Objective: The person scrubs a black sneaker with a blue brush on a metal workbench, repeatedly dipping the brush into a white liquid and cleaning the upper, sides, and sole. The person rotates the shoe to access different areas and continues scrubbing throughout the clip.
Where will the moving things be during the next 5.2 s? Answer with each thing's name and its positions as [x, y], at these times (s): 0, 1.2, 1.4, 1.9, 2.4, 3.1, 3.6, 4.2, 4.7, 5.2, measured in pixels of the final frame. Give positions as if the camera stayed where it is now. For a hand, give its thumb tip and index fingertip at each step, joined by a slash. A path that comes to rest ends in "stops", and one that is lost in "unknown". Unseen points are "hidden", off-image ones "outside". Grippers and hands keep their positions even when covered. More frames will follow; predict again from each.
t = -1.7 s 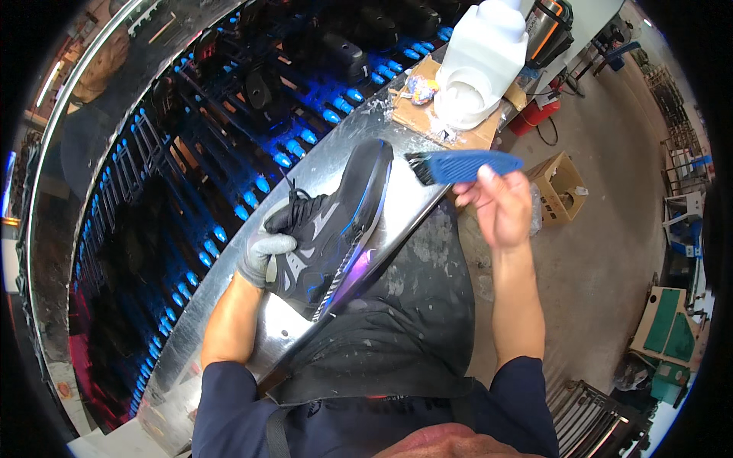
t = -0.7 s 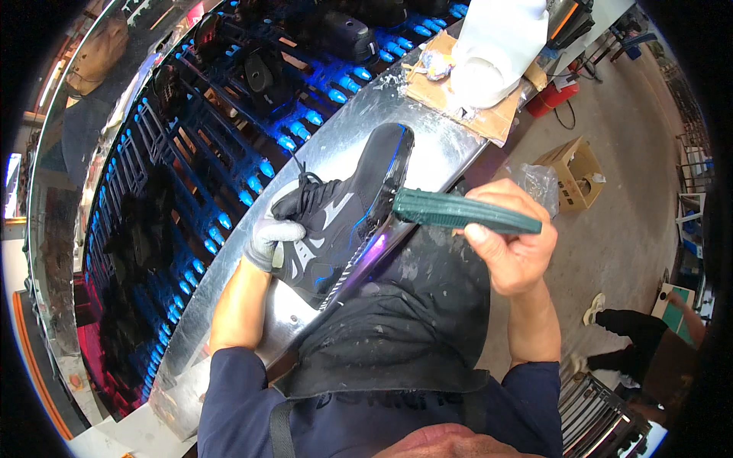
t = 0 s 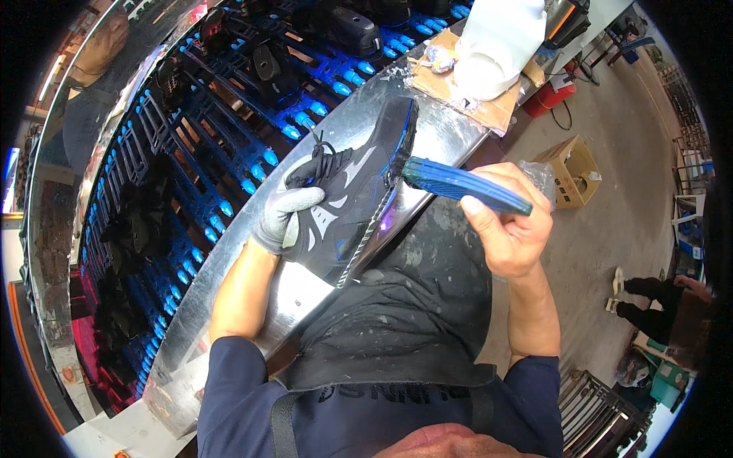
blue-green brush: [462, 185] [410, 244] [408, 248] [417, 244] [430, 194] [441, 229] [440, 230] [465, 211] [485, 172] [508, 177]
black sneaker with gray markings: [352, 195] [353, 186] [354, 189] [358, 189] [341, 167] [347, 166] [352, 154] [357, 135] [362, 125] [377, 106]
left hand: [317, 195]/[338, 156] [324, 186]/[343, 149] [327, 184]/[344, 148] [335, 184]/[359, 146] [313, 141]/[353, 119] [318, 140]/[334, 116] [326, 130]/[338, 102] [318, 100]/[355, 88] [322, 85]/[369, 73] [334, 43]/[394, 42]
right hand: [463, 201]/[467, 180] [425, 259]/[419, 232] [434, 261]/[416, 233] [454, 248]/[427, 230] [434, 209]/[437, 186] [445, 238]/[451, 218] [466, 233]/[447, 214] [472, 219]/[478, 195] [490, 194]/[488, 166] [528, 187]/[519, 152]

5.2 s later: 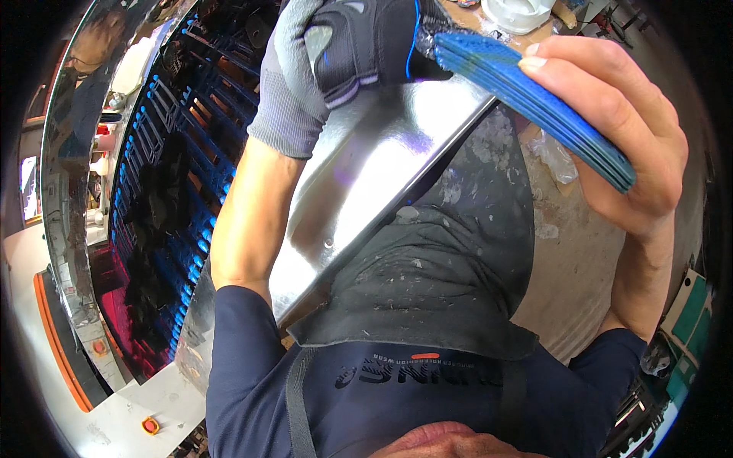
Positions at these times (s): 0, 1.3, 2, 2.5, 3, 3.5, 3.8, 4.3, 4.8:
blue-green brush: [529, 97] [471, 75] [472, 40] [376, 190] [435, 95] [446, 90] [452, 82] [486, 76] [504, 67]
black sneaker with gray markings: [372, 40] [373, 97] [335, 123] [274, 156] [176, 123] hidden hidden hidden hidden
left hand: outside [298, 81]/[352, 59] [274, 110]/[331, 79] [220, 168]/[254, 128] [196, 120]/[197, 113] [211, 109]/[189, 100] [204, 111]/[182, 98] [326, 13]/[305, 15] [312, 32]/[310, 22]
right hand: [557, 114]/[536, 61] [488, 88]/[471, 77] [475, 67]/[470, 59] [389, 199]/[377, 182] [463, 85]/[445, 92] [472, 85]/[455, 89] [482, 77]/[462, 79] [513, 75]/[494, 75] [524, 73]/[508, 72]

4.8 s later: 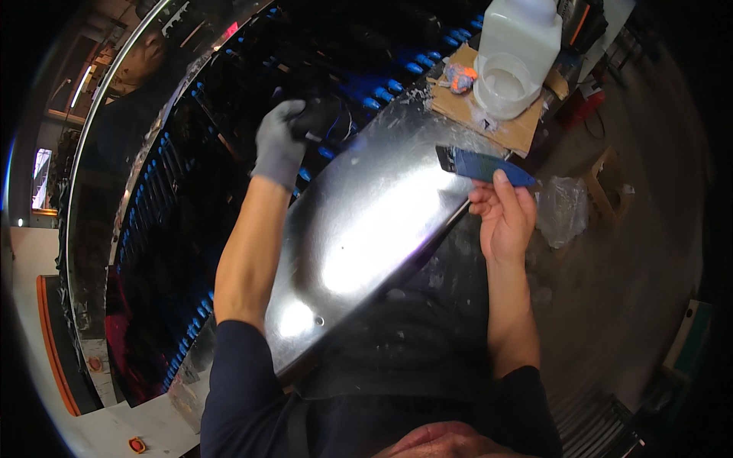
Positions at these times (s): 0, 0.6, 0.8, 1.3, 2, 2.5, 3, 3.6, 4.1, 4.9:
blue-green brush: [483, 167] [487, 168] [488, 162] [536, 129] [510, 75] [531, 84] [453, 207] [433, 232] [447, 207] [443, 219]
black sneaker with gray markings: [318, 119] [326, 229] [343, 218] [334, 141] [363, 216] [360, 223] [358, 224] [360, 219] [361, 219] [350, 234]
left hand: [306, 120]/[305, 108] [297, 270]/[269, 210] [381, 246]/[360, 166] [372, 187]/[319, 91] [363, 255]/[330, 212] [340, 259]/[323, 233] [329, 261]/[321, 243] [331, 258]/[323, 240] [329, 254]/[325, 239] [311, 269]/[305, 251]
right hand: [502, 173]/[487, 172] [499, 176]/[485, 173] [502, 170]/[489, 167] [545, 133]/[538, 132] [512, 74]/[521, 72] [553, 82]/[545, 87] [468, 206]/[459, 199] [434, 244]/[438, 225] [446, 218]/[450, 202] [448, 223]/[445, 215]

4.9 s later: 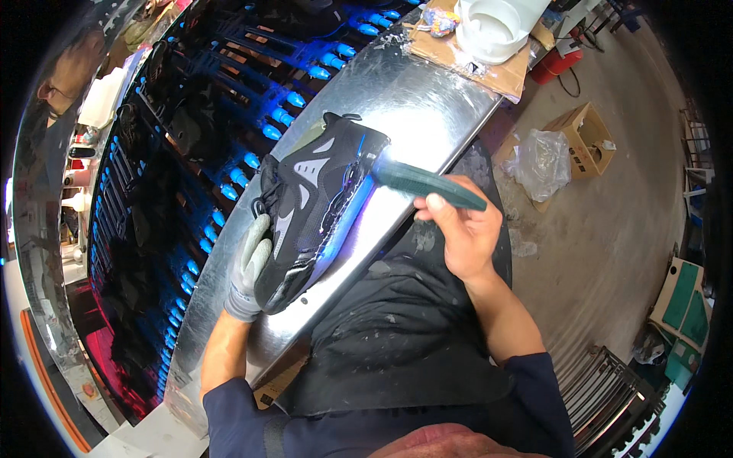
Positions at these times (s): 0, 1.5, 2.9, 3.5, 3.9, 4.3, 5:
blue-green brush: [426, 184] [408, 208] [428, 249] [479, 213] [505, 190] [519, 165] [521, 259]
black sneaker with gray markings: [318, 210] [325, 196] [353, 177] [367, 167] [382, 166] [385, 164] [407, 151]
left hand: [280, 255]/[270, 237] [298, 249]/[284, 224] [336, 231]/[320, 195] [372, 229]/[368, 157] [372, 229]/[387, 157] [378, 222]/[393, 146] [397, 199]/[428, 99]
right hand: [434, 188]/[428, 179] [437, 207]/[418, 207] [440, 258]/[435, 234] [493, 226]/[490, 207] [509, 207]/[509, 191] [530, 186]/[522, 176] [529, 266]/[549, 250]

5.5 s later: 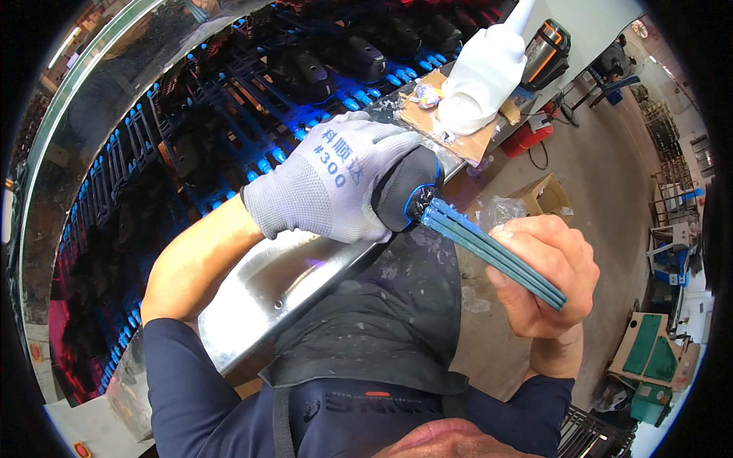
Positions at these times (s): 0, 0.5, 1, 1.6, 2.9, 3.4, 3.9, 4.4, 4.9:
blue-green brush: [487, 250] [506, 237] [516, 148] [479, 96] [450, 155] [449, 167] [452, 161] [431, 196] [449, 176]
black sneaker with gray markings: [403, 185] [433, 173] [361, 100] [319, 140] [333, 207] [335, 208] [337, 210] [338, 205] [342, 203]
left hand: [391, 215]/[417, 156] [395, 202]/[430, 152] [354, 152]/[358, 102] [286, 166]/[309, 132] [287, 219]/[317, 179] [291, 217]/[321, 179] [288, 220]/[321, 181] [296, 204]/[323, 172] [306, 199]/[330, 169]
right hand: [492, 262]/[502, 238] [524, 255]/[524, 224] [524, 158]/[520, 148] [481, 101]/[485, 102] [464, 165]/[451, 158] [462, 175]/[452, 165] [468, 165]/[454, 160] [443, 200]/[441, 185] [452, 188]/[452, 176]

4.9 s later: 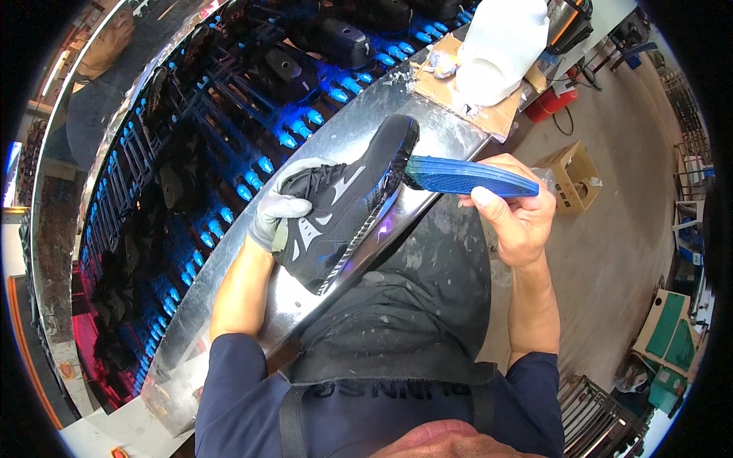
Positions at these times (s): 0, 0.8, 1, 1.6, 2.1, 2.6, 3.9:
blue-green brush: [467, 177] [440, 196] [438, 200] [420, 231] [425, 234] [457, 162] [467, 213]
black sneaker with gray markings: [346, 206] [351, 193] [350, 190] [356, 187] [360, 184] [351, 173] [355, 159]
left hand: [303, 209]/[330, 166] [326, 187]/[358, 154] [324, 184]/[347, 151] [327, 178]/[346, 145] [332, 176]/[351, 143] [323, 144]/[359, 124] [327, 124]/[335, 98]
right hand: [471, 193]/[471, 177] [448, 207]/[449, 188] [451, 210]/[447, 189] [428, 243]/[430, 222] [449, 239]/[433, 222] [467, 179]/[464, 159] [481, 218]/[469, 196]

